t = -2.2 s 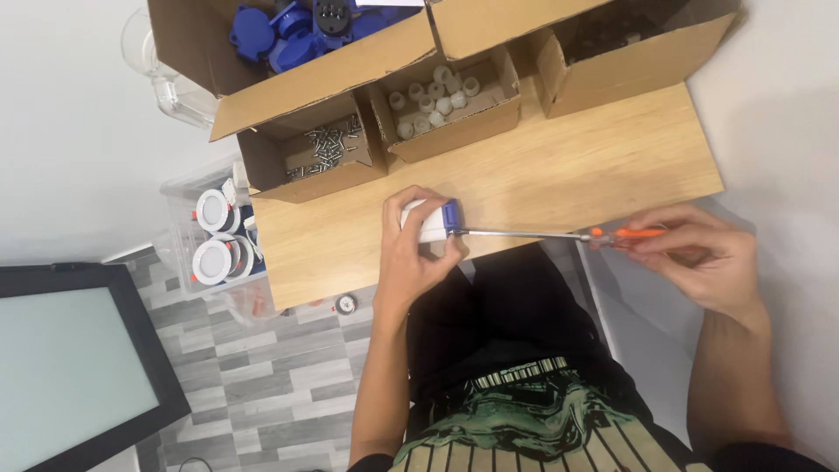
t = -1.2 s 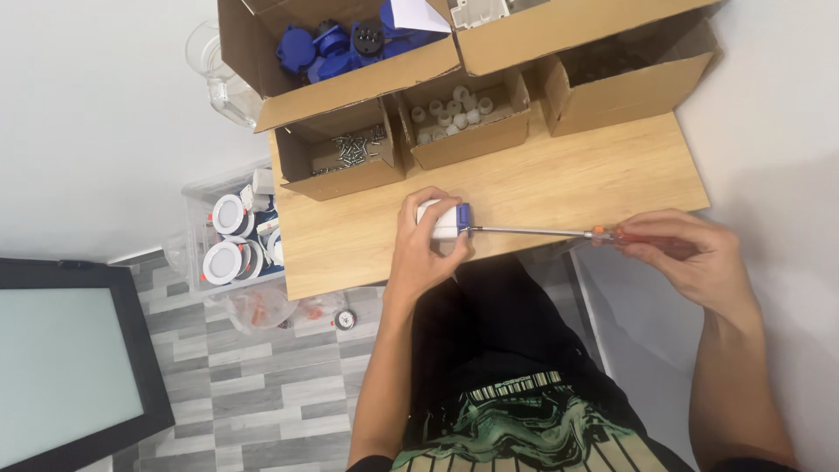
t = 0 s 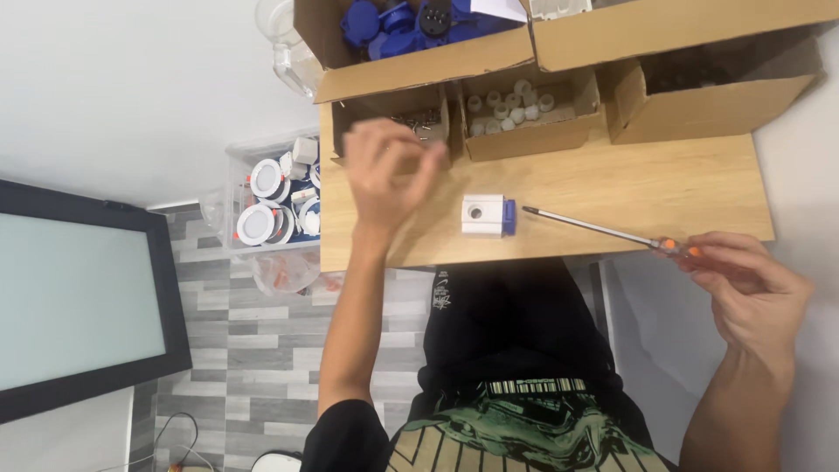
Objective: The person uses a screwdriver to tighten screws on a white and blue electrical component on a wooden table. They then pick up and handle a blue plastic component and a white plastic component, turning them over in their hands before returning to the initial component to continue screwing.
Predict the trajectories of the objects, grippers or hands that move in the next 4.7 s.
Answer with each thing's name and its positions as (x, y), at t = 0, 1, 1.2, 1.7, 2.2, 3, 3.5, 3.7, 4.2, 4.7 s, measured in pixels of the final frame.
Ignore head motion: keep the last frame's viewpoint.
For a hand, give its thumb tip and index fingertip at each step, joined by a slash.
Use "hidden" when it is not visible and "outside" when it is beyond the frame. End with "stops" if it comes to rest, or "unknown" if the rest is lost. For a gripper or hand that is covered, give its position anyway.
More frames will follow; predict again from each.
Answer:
orange-handled screwdriver: (649, 243) (630, 250) (625, 251) (621, 250) (619, 252) (617, 254) (618, 255) (617, 256) (616, 250) (624, 250)
left hand: (437, 143)/(420, 160) (512, 243)/(496, 220) (513, 244)/(499, 216) (515, 248)/(501, 219) (513, 249)/(502, 220) (512, 248)/(501, 220) (513, 248)/(501, 221) (514, 248)/(502, 221) (513, 249)/(501, 220) (493, 243)/(502, 220)
right hand: (693, 270)/(703, 250) (700, 257)/(704, 250) (696, 257)/(698, 250) (692, 241)/(672, 248) (660, 274)/(668, 251) (662, 259)/(662, 252) (680, 252)/(661, 234) (666, 248)/(659, 258) (651, 281)/(676, 225) (662, 267)/(675, 259)

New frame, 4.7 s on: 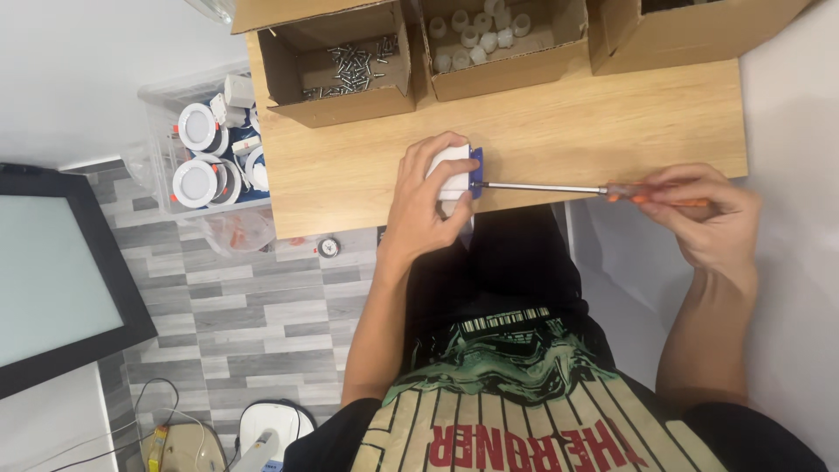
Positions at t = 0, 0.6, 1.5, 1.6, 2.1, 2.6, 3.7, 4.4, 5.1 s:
white and blue electrical socket: (456, 173) (457, 171) (457, 171) (455, 171) (455, 171) (454, 168) (454, 172) (450, 156) (448, 149)
orange-handled screwdriver: (602, 190) (601, 195) (599, 195) (601, 197) (607, 185) (616, 193) (639, 185) (647, 178) (640, 189)
left hand: (466, 193)/(475, 167) (471, 187)/(474, 166) (473, 184)/(476, 166) (473, 182)/(474, 167) (474, 183)/(473, 167) (475, 180)/(479, 174) (363, 62)/(343, 67) (483, 186)/(455, 140) (468, 169)/(469, 149)
right hand: (639, 206)/(653, 197) (641, 202)/(649, 189) (660, 174)/(644, 179) (650, 189)/(649, 183) (651, 204)/(668, 170) (667, 205)/(675, 193) (691, 199)/(696, 193) (719, 182)/(719, 164) (723, 186)/(713, 171)

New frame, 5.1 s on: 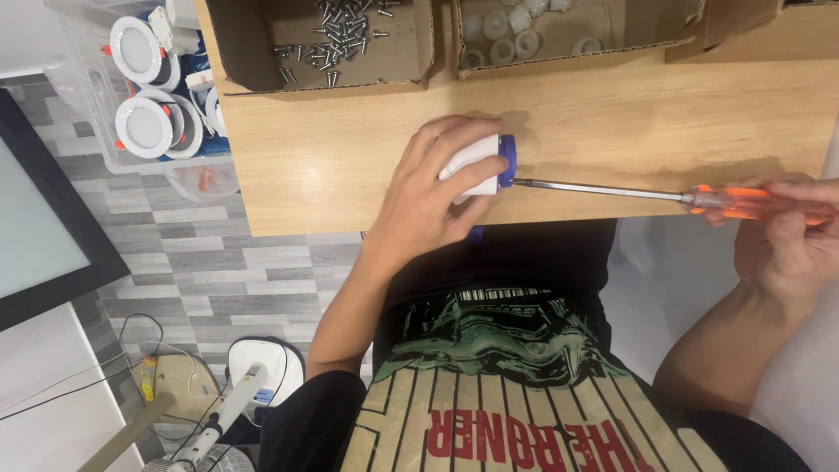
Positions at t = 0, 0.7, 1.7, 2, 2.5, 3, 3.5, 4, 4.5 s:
orange-handled screwdriver: (683, 198) (659, 205) stops
right hand: (785, 214)/(777, 191) (746, 201)/(723, 191) (728, 205)/(730, 193) (731, 223)/(746, 188) (727, 202)/(740, 191) (742, 194)/(726, 184) (743, 229)/(738, 178) (719, 209)/(733, 195) (759, 179)/(730, 170)

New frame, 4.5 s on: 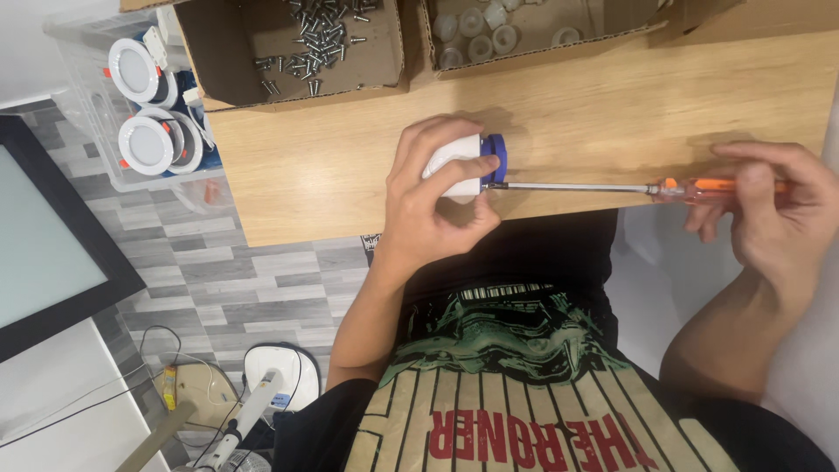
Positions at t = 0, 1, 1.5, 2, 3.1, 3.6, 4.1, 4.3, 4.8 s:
white and blue electrical socket: (467, 164) (467, 164) (467, 164) (464, 164) (464, 167) (470, 178) stops
orange-handled screwdriver: (648, 189) (649, 187) (645, 188) (657, 192) (699, 191) (702, 179) (673, 190) (668, 193) (665, 192)
left hand: (486, 184)/(494, 166) (487, 184)/(494, 167) (489, 181)/(495, 168) (487, 180)/(493, 167) (409, 144)/(394, 150) (500, 192)/(482, 150) (503, 201)/(497, 177) stops
right hand: (749, 161)/(721, 154) (713, 195)/(732, 175) (736, 169)/(726, 146) (721, 214)/(750, 203) (789, 217)/(758, 195) (818, 194)/(795, 168) (779, 196)/(782, 177) (771, 195)/(774, 182) (769, 191)/(767, 177)

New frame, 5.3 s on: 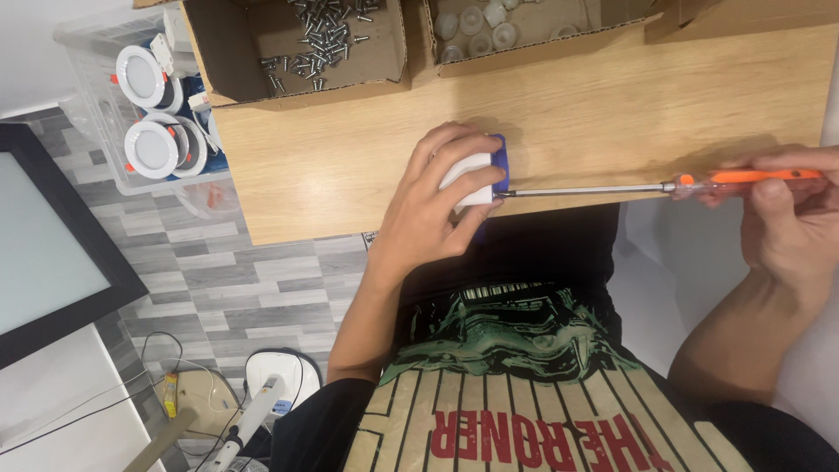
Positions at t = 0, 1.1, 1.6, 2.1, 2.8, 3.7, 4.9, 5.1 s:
orange-handled screwdriver: (665, 187) (656, 197) (648, 200) (647, 199) (652, 199) (647, 203) (651, 197) (650, 193)
right hand: (763, 183)/(762, 164) (712, 216)/(738, 197) (722, 199)/(717, 175) (743, 174)/(710, 159) (713, 214)/(740, 192) (740, 178)/(709, 175) (712, 204)/(727, 183) (701, 203)/(718, 176)

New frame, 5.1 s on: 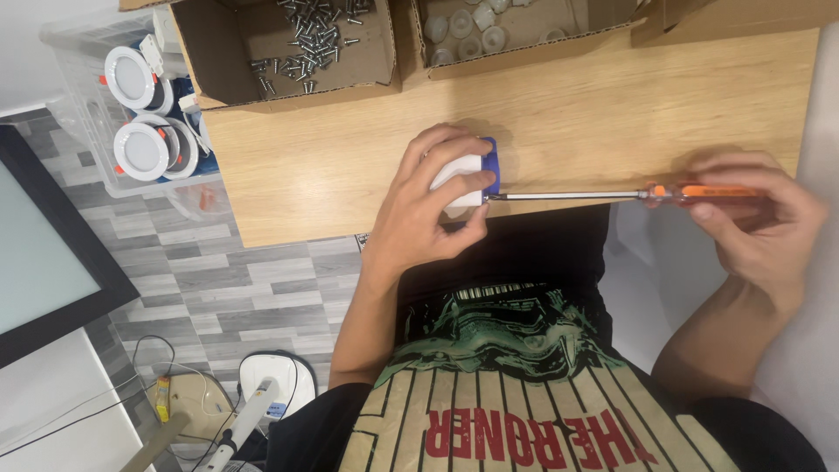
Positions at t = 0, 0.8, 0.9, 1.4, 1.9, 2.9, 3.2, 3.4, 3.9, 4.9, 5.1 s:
orange-handled screwdriver: (640, 194) (642, 198) (639, 203) (642, 198) (639, 203) (642, 202) (639, 205) (642, 206) (652, 205) (679, 191) (659, 163)
small metal screw: (488, 197) (489, 198) (487, 198) (488, 199) (487, 199) (488, 199) (488, 198) (487, 197) (486, 195) (437, 207) (369, 116)
left hand: (485, 200)/(492, 183) (483, 197)/(491, 183) (483, 197)/(490, 183) (483, 198)/(490, 184) (481, 197)/(489, 183) (483, 195)/(489, 183) (483, 195)/(489, 183) (484, 194)/(488, 183) (483, 194)/(487, 187) (471, 189)/(467, 193) (367, 121)/(358, 127)
right hand: (690, 204)/(706, 177) (708, 224)/(717, 184) (724, 179)/(696, 168) (691, 212)/(721, 196) (703, 200)/(701, 180) (690, 220)/(719, 198) (710, 191)/(691, 186) (699, 210)/(709, 198) (707, 237)/(752, 188) (755, 213)/(773, 196) (722, 183)/(743, 168)

